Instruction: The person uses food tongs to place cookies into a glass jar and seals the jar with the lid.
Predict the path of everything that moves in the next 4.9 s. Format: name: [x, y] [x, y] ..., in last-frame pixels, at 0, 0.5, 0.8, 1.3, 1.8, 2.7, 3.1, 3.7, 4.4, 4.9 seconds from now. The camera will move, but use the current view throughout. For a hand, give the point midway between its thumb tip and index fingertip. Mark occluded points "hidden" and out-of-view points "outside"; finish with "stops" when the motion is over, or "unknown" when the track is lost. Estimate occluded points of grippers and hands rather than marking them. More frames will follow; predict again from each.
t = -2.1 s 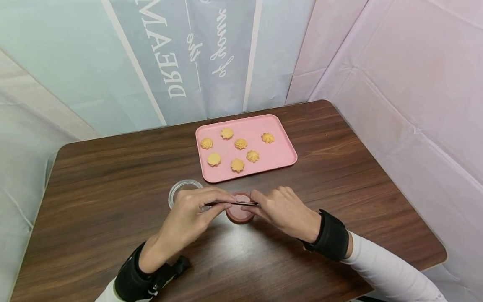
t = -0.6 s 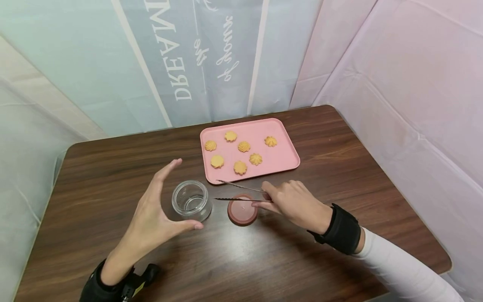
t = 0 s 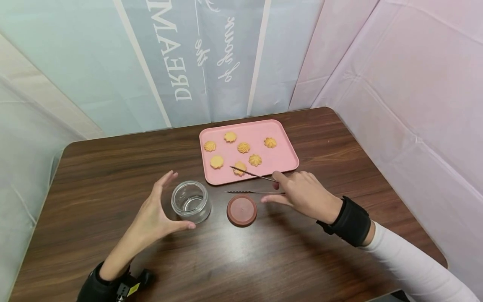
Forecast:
metal food tongs: [258, 185] [265, 175] [268, 169] [272, 165] [272, 166] [265, 168] [261, 171] stops
left hand: [185, 200] [189, 202] [190, 203] [192, 202] [195, 204] stops
right hand: [274, 197] [282, 186] [287, 181] [292, 177] [291, 177] [283, 180] [278, 182] [276, 182] stops

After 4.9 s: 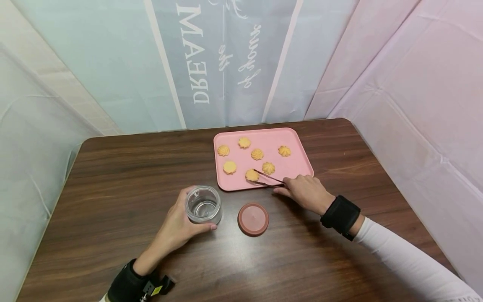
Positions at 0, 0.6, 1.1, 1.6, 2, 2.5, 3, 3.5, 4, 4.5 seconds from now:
metal food tongs: [272, 181] [271, 181] [271, 181] [273, 180] [272, 179] [269, 182] [264, 185] [255, 191] [246, 196] [238, 198]
golden flower-shaped cookie: [252, 175] [251, 175] [252, 175] [252, 173] [250, 174] [245, 177] [238, 180] [227, 188] [217, 194] [208, 197]
right hand: [287, 193] [286, 193] [288, 193] [291, 192] [291, 192] [290, 195] [286, 197] [279, 203] [271, 207] [263, 209]

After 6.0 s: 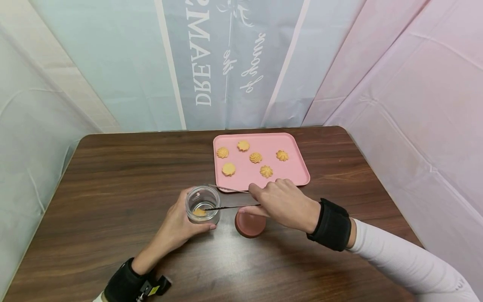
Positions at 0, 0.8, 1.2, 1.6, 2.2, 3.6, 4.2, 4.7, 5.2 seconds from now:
metal food tongs: [234, 199] [242, 184] [248, 177] [251, 175] [255, 170] [261, 173] [260, 175] [256, 176] [252, 175]
right hand: [256, 209] [262, 196] [267, 189] [268, 186] [272, 182] [276, 182] [275, 184] [271, 186] [266, 184]

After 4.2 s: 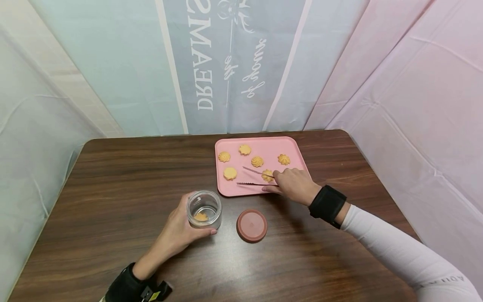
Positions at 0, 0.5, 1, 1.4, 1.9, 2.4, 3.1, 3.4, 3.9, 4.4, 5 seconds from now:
metal food tongs: [261, 179] [258, 180] [253, 179] [249, 178] [248, 178] [247, 177] [247, 177] [248, 176] stops
right hand: [276, 188] [273, 189] [267, 188] [263, 187] [262, 186] [261, 187] [261, 187] [262, 187] [264, 187] stops

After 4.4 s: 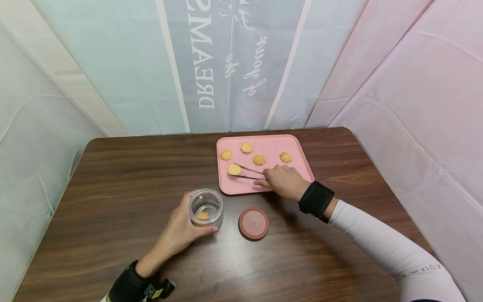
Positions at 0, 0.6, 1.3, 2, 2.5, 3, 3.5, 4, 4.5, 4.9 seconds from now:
metal food tongs: [252, 174] [253, 173] [251, 175] [250, 177] [246, 178] [243, 184] [238, 198] [236, 202] stops
pale yellow flower-shaped cookie: [235, 169] [235, 168] [233, 171] [229, 172] [224, 174] [218, 180] [210, 196] [208, 201] [207, 207] [213, 210]
right hand: [266, 184] [268, 184] [268, 185] [268, 186] [266, 190] [264, 197] [260, 209] [257, 212] stops

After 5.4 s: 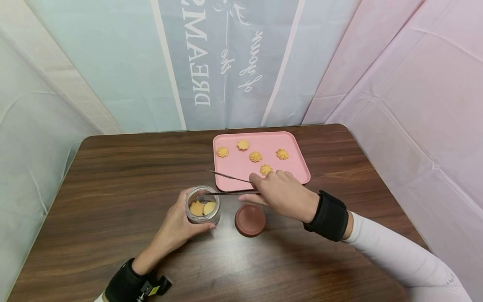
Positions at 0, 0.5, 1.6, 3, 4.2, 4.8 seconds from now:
metal food tongs: [235, 186] [239, 180] [247, 167] [249, 161] stops
right hand: [255, 198] [258, 193] [263, 178] [264, 172] [262, 169] [259, 168]

